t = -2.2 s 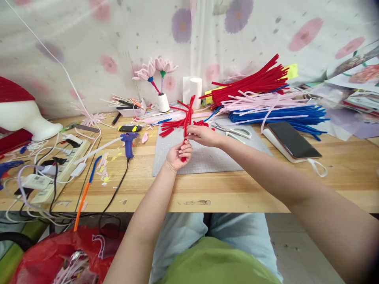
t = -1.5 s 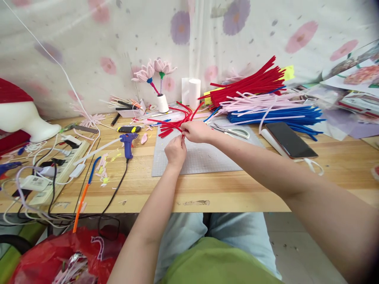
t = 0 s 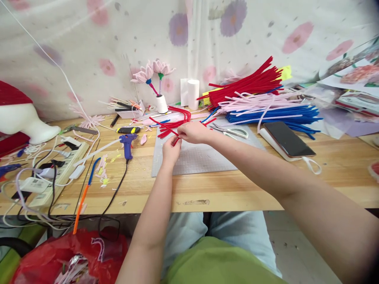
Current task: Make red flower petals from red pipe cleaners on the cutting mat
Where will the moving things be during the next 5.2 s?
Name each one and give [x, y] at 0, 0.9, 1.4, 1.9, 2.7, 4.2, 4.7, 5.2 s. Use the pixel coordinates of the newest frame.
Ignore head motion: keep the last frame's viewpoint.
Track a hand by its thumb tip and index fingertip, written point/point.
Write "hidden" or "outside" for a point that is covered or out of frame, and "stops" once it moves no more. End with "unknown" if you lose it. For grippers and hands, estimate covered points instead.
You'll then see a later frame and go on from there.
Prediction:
red pipe cleaner petal: [176, 140] [178, 144] [175, 149] [174, 147] [181, 142] [191, 147] stops
left hand: [182, 139]/[183, 136] [177, 135]/[175, 138] [171, 135]/[170, 140] [171, 134]/[175, 137] [183, 142]/[176, 134] [192, 147]/[189, 145] stops
right hand: [181, 135]/[181, 136] [178, 136]/[181, 141] [174, 145]/[176, 149] [174, 148]/[175, 150] [182, 137]/[184, 140] [189, 138]/[191, 139] stops

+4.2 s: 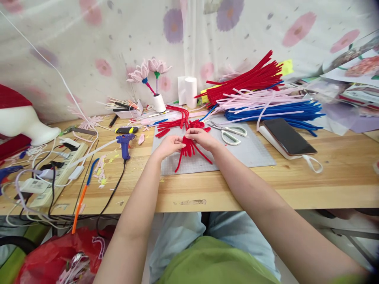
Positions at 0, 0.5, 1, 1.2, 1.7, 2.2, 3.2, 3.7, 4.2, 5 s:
red pipe cleaner petal: [188, 146] [188, 146] [187, 145] [186, 147] [184, 145] [185, 144] [184, 147] [184, 147] [184, 146] [179, 143]
left hand: [188, 146]/[186, 144] [187, 147]/[184, 145] [186, 147]/[184, 144] [185, 150]/[182, 146] [184, 147]/[183, 144] [185, 145]/[184, 143] [188, 149]/[188, 146] [188, 151]/[188, 150] [186, 151]/[188, 148] [180, 137]/[182, 136]
right hand: [186, 137]/[188, 138] [184, 139]/[186, 140] [185, 138]/[186, 140] [184, 141]/[185, 142] [186, 146]/[185, 141] [188, 145]/[185, 141] [186, 146]/[185, 142] [185, 147]/[184, 144] [185, 146]/[184, 144] [180, 143]/[179, 144]

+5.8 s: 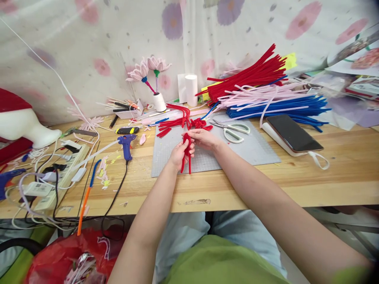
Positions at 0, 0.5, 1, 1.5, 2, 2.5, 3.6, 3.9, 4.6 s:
left hand: [190, 139]/[194, 141] [189, 137]/[196, 139] [188, 139]/[191, 139] [192, 140]/[195, 141] [187, 142]/[192, 142] [188, 142]/[192, 142] [184, 141]/[185, 143] [185, 140]/[185, 144] [183, 138]/[184, 139]
right hand: [188, 135]/[183, 136] [188, 133]/[187, 135] [187, 132]/[184, 135] [188, 134]/[188, 137] [186, 134]/[184, 138] [187, 134]/[186, 136] [187, 143]/[184, 135] [189, 141]/[185, 134] [184, 139]/[187, 134]

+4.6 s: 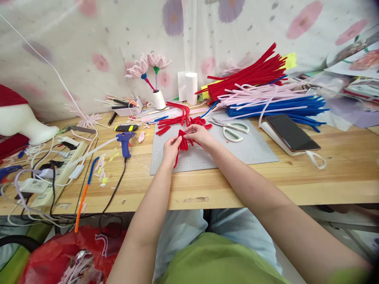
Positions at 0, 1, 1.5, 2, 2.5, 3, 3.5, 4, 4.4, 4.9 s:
red pipe cleaner petal: [183, 141] [184, 137] [184, 136] [183, 135] [188, 137] [187, 135] [188, 132] [189, 133] [188, 131] [171, 129]
left hand: [183, 136]/[183, 137] [186, 135]/[188, 138] [189, 140]/[188, 139] [189, 140]/[189, 139] [192, 142]/[192, 143] [188, 139]/[191, 142] [188, 138]/[188, 141] [189, 139]/[195, 142] [191, 141]/[193, 143] [177, 134]/[179, 133]
right hand: [184, 137]/[186, 132] [183, 135]/[186, 133] [184, 140]/[184, 137] [182, 136]/[184, 133] [184, 128]/[183, 132] [184, 124]/[182, 129] [183, 130]/[182, 135] [184, 133]/[187, 138] [182, 133]/[185, 138] [177, 138]/[178, 134]

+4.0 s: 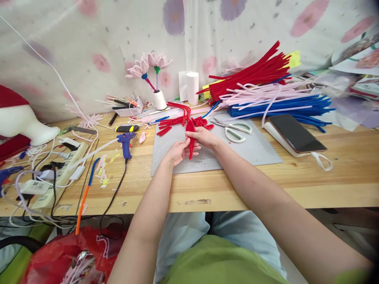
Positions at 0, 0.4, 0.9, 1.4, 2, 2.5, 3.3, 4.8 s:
red pipe cleaner petal: [191, 133] [190, 132] [172, 130] [172, 129] [174, 130] [188, 132] [192, 128] [186, 128]
left hand: [190, 140]/[196, 143] [193, 142]/[195, 144] [178, 134]/[180, 134] [177, 135]/[179, 136] [179, 135]/[181, 137] [191, 142]/[191, 144] [193, 135]/[194, 138] [189, 140]/[190, 141]
right hand: [185, 134]/[188, 139] [184, 134]/[186, 139] [178, 139]/[179, 135] [178, 145]/[177, 139] [180, 145]/[181, 137] [187, 140]/[186, 141] [188, 130]/[191, 133] [183, 135]/[186, 137]

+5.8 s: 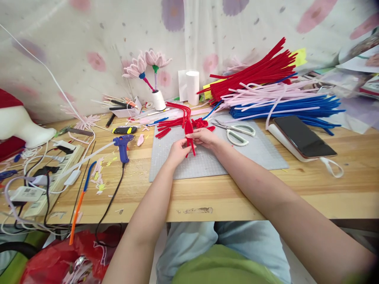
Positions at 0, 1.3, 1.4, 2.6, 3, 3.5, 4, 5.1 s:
red pipe cleaner petal: [189, 131] [187, 129] [187, 129] [192, 136] [194, 136] [195, 136] [180, 129] [184, 132]
left hand: [196, 146]/[195, 143] [190, 137]/[192, 139] [189, 136]/[192, 139] [192, 144]/[193, 144] [199, 142]/[199, 142] [200, 142]/[201, 142] [185, 135]/[185, 136] [185, 140]/[186, 138]
right hand: [186, 137]/[193, 137] [189, 127]/[185, 137] [188, 130]/[190, 139] [187, 129]/[191, 134] [191, 123]/[195, 130] [190, 124]/[196, 131] [187, 136]/[194, 140] [190, 135]/[193, 138]

